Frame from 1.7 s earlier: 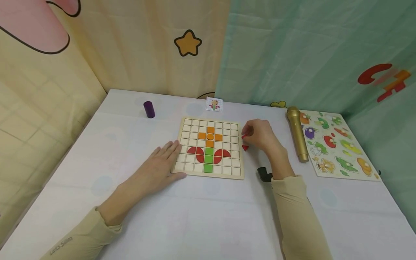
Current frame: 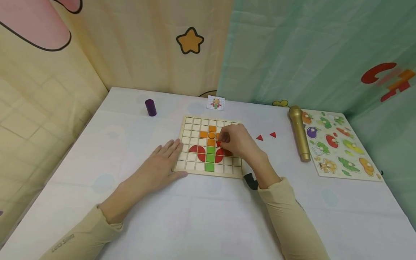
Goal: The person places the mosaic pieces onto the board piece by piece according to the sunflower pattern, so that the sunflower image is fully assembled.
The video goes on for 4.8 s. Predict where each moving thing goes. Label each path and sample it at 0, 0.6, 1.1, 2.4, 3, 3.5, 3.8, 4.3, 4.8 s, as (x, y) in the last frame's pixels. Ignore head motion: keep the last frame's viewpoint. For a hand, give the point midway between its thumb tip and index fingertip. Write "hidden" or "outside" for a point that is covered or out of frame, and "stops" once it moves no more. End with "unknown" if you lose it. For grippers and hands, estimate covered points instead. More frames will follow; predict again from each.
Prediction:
red triangle mosaic piece: (260, 137) (260, 137) hidden (229, 128) (220, 130) stops
right hand: (218, 143) (218, 142) (244, 131) (227, 129) (219, 129) (218, 127) (218, 126) (237, 123) (268, 128)

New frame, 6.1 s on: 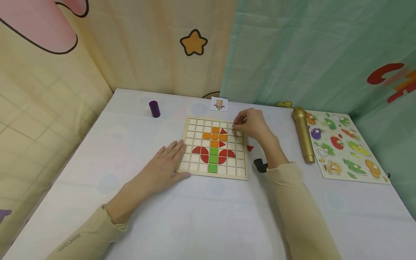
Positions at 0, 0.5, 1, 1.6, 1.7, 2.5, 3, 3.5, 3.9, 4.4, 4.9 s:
red triangle mosaic piece: (235, 125) (208, 126) (206, 130) stops
red triangle mosaic piece: (250, 148) (250, 148) (250, 148) (250, 148) (250, 148) (250, 148) (250, 147) (250, 146) (249, 141) (214, 141) (204, 142)
right hand: (233, 126) (206, 127) (202, 127) (204, 126) (205, 124) (238, 138) (248, 148) (249, 149) (248, 145) (213, 142) (203, 141)

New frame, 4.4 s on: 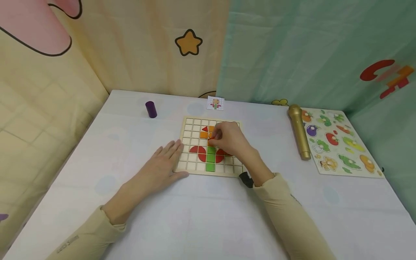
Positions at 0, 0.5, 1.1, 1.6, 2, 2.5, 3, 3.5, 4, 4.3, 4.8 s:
red triangle mosaic piece: (211, 140) (201, 141) stops
right hand: (209, 141) (200, 141) (195, 146) (198, 146) (200, 147) (200, 146) (199, 144) (220, 128) (214, 133) (217, 132) (220, 133)

